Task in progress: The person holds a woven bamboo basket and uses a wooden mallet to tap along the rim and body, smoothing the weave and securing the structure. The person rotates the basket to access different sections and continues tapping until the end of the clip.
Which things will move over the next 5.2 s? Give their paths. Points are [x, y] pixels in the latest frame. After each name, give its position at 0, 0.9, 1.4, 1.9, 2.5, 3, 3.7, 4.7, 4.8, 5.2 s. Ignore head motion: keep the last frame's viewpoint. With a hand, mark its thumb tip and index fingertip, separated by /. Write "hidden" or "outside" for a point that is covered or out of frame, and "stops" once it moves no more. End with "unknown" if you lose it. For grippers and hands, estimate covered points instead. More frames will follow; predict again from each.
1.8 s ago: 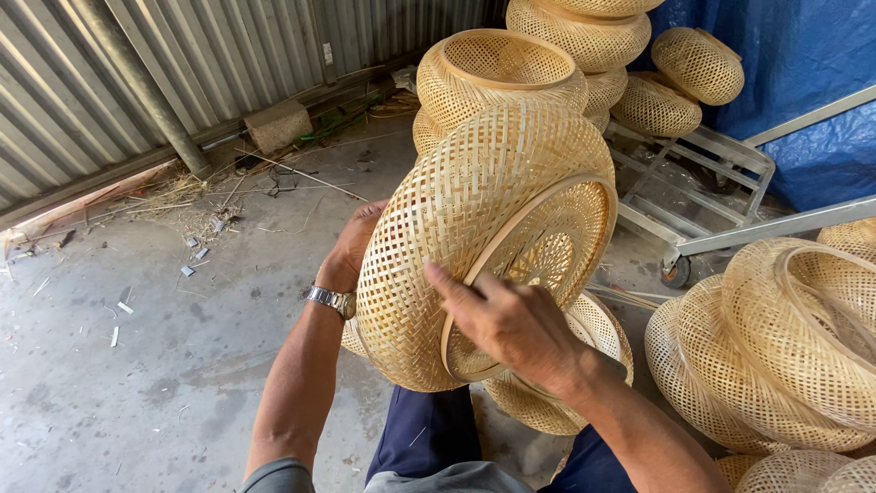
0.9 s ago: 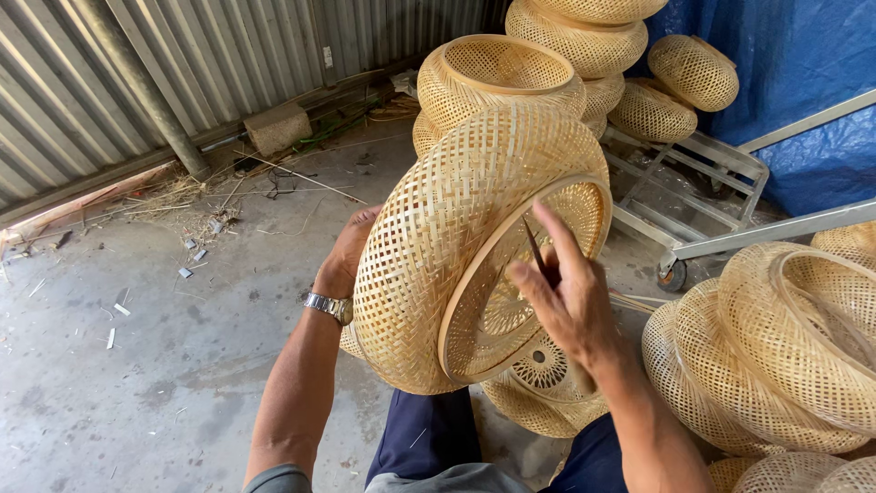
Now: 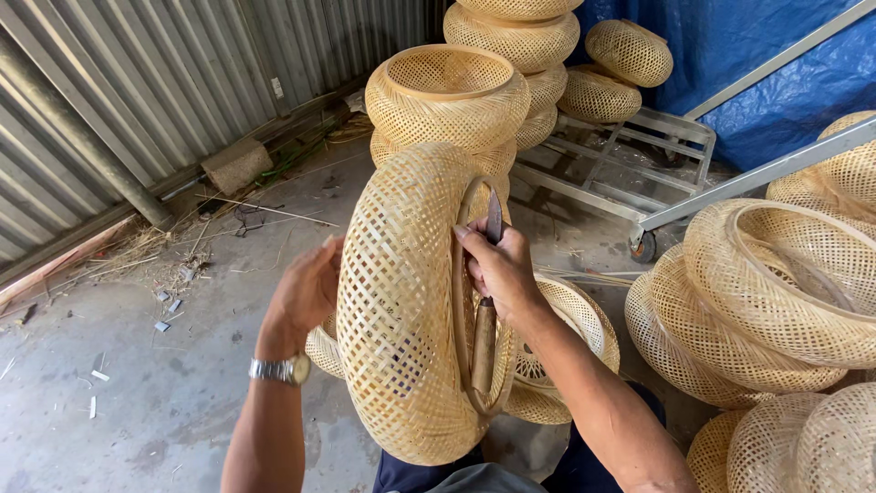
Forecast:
round woven bamboo basket: [424, 301] [418, 257] [408, 264] [398, 270] [397, 247] [396, 242] [393, 240] [388, 242] [392, 243] [407, 241]
knife with wooden handle: [487, 296] [524, 300] [517, 295] [559, 267] [475, 340] [480, 339] [502, 297] [462, 312] [467, 303] [482, 267]
left hand: [330, 238]/[367, 241] [315, 238]/[333, 231] [305, 241]/[326, 232] [292, 237]/[315, 232] [293, 210]/[307, 210] [295, 208]/[312, 205] [289, 212]/[305, 207] [308, 181]/[338, 176] [307, 174]/[338, 172] [323, 226]/[358, 231]
right hand: [458, 230]/[465, 241] [461, 289]/[461, 221] [450, 295]/[423, 243] [530, 212]/[535, 162] [428, 306]/[422, 281] [404, 338]/[392, 272] [467, 261]/[461, 229] [429, 283]/[439, 304] [432, 264]/[441, 285] [460, 206]/[453, 214]

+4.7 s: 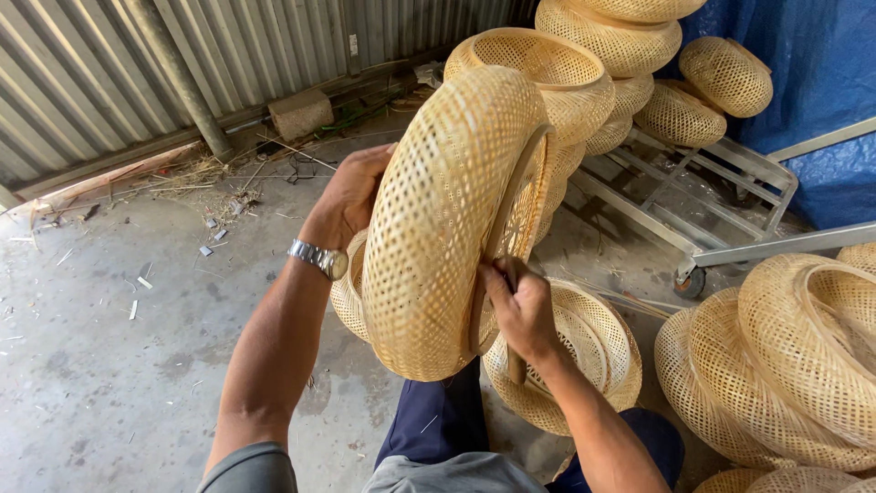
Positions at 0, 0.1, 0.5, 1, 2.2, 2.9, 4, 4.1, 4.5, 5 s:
round woven bamboo basket: [456, 223] [458, 225] [472, 227] [497, 239] [579, 203] [641, 215] [579, 282] [579, 279] [587, 277] [571, 275]
knife with wooden handle: [513, 308] [519, 301] [541, 270] [572, 277] [587, 389] [759, 431] outside [683, 492] [687, 485] [664, 492]
left hand: [393, 147]/[421, 149] [394, 140]/[422, 145] [396, 194]/[428, 206] [425, 201]/[445, 204] [442, 210]/[471, 213] [398, 230]/[442, 220] [388, 246]/[425, 246] [393, 223]/[428, 217] [606, 146]/[602, 98] [611, 161]/[602, 107]
right hand: [488, 272]/[490, 296] [495, 255]/[496, 278] [535, 205]/[524, 212] [567, 203]/[561, 221] [645, 343]/[607, 333] [807, 376]/[777, 365] [688, 456]/[725, 417] [685, 453]/[722, 412] [691, 438]/[733, 397] [733, 446]/[724, 421]

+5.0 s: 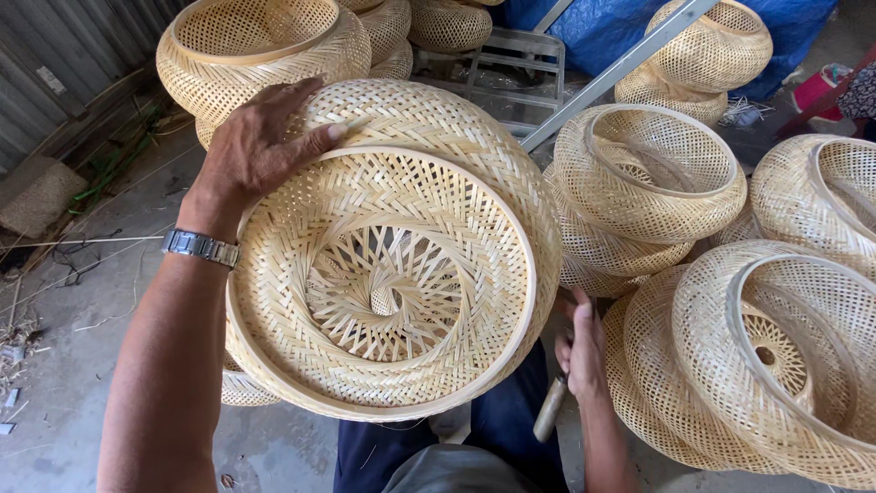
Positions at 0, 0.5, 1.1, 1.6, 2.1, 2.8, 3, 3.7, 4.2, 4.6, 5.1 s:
round woven bamboo basket: [393, 251] [386, 258] [394, 246] [391, 249] [389, 247] [388, 246] [387, 246] [377, 245] [352, 242] [340, 239] [362, 238]
knife with wooden handle: [563, 373] [555, 427] [576, 306] [573, 311] [504, 430] [541, 330] [541, 333] [528, 342] [523, 395] [519, 384] [581, 299]
left hand: [340, 140]/[317, 80] [321, 132]/[301, 83] [343, 129]/[318, 79] [341, 134]/[319, 78] [334, 131]/[308, 77] [338, 132]/[310, 76] [338, 132]/[310, 76] [310, 135]/[287, 81] [239, 144]/[217, 98] [182, 157]/[163, 116] [164, 291]/[167, 237]
right hand: [586, 308]/[578, 287] [569, 363]/[561, 348] [484, 310]/[460, 258] [512, 293]/[457, 268] [420, 454]/[381, 450] [464, 318]/[450, 264] [483, 309]/[438, 279] [488, 315]/[487, 265] [536, 322]/[510, 337] [524, 325]/[506, 331] [562, 260]/[552, 253]

